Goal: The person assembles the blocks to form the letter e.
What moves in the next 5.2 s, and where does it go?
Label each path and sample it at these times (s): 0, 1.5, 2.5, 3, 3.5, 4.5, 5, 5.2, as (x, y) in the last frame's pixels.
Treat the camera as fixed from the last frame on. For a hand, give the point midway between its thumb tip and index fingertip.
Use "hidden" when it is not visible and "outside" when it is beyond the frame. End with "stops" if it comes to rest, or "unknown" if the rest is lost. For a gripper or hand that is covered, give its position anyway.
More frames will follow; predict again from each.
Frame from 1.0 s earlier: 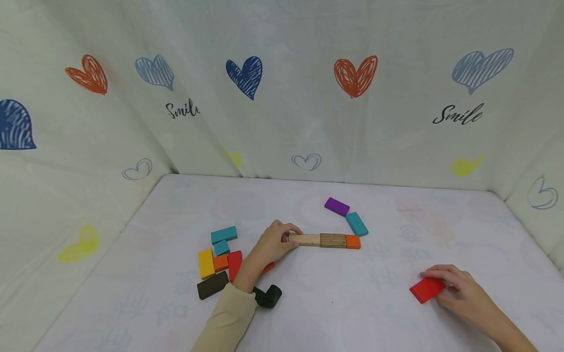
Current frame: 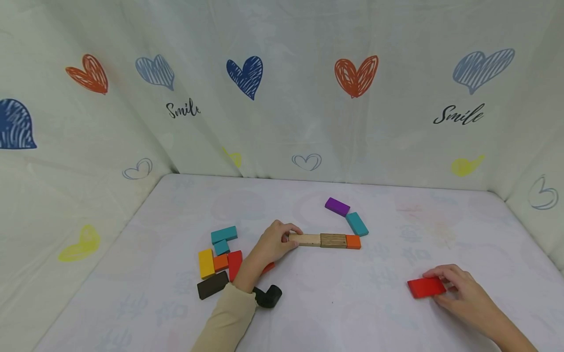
red rectangular block: (426, 286) (371, 234) (329, 203) (319, 198) (315, 196) (312, 201) stops
right hand: (430, 292) (375, 239) (332, 204) (321, 200) (316, 197) stops

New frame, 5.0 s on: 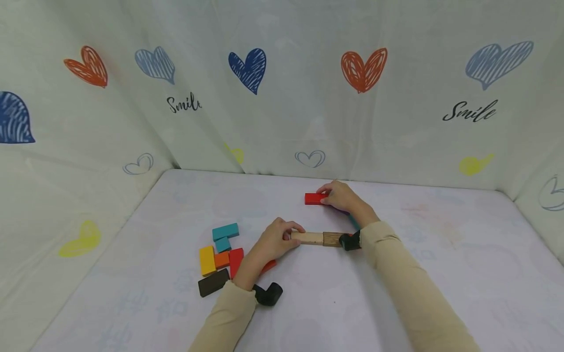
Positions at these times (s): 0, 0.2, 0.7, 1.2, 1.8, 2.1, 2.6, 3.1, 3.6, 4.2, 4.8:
left hand: (300, 239) (300, 239) (300, 240) (300, 239) (300, 240) (300, 239) (300, 239) (301, 240) (298, 234) (266, 217) (232, 218)
right hand: (318, 197) (321, 194) (335, 202) (349, 230) (347, 242) stops

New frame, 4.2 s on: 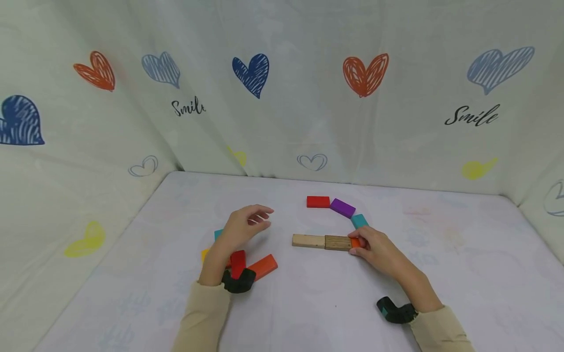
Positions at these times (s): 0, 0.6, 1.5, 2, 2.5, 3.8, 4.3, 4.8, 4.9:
teal rectangular block: (219, 235) (219, 235) (228, 233) (229, 233) (236, 228) (285, 217) (297, 208) stops
left hand: (268, 219) (234, 220) (226, 236) (227, 236) (232, 230) (284, 217) (294, 209) stops

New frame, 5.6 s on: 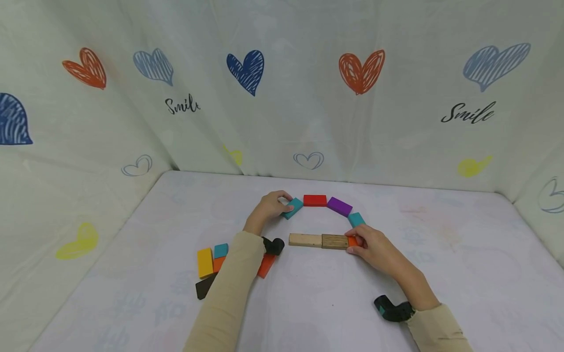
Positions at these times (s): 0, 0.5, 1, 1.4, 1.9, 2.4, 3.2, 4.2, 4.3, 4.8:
left hand: (290, 205) (290, 205) (290, 205) (289, 204) (283, 206) (275, 231) (261, 262) stops

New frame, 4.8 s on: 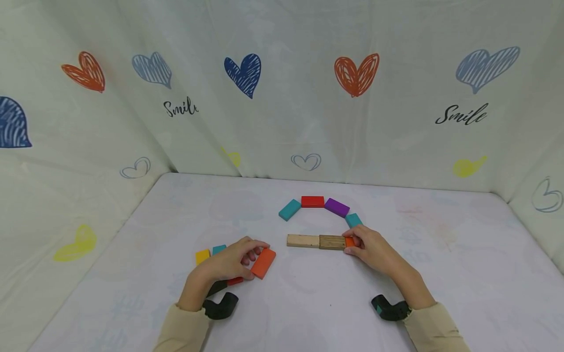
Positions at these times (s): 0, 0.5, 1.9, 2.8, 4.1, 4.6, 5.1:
orange rectangular block: (264, 262) (264, 261) (277, 231) stops
left hand: (259, 265) (259, 264) (273, 233) stops

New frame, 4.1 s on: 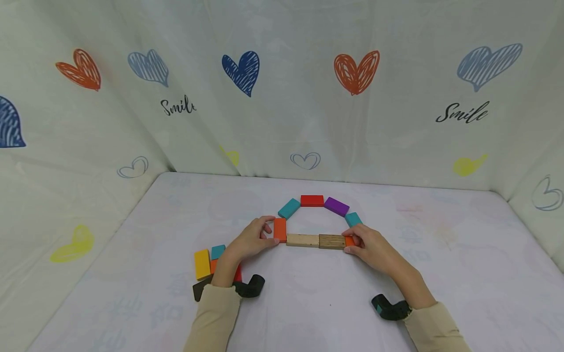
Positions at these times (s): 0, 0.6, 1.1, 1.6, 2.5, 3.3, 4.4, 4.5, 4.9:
left hand: (274, 232) (274, 232) (274, 232) (274, 232) (270, 228) (250, 229) (197, 256) stops

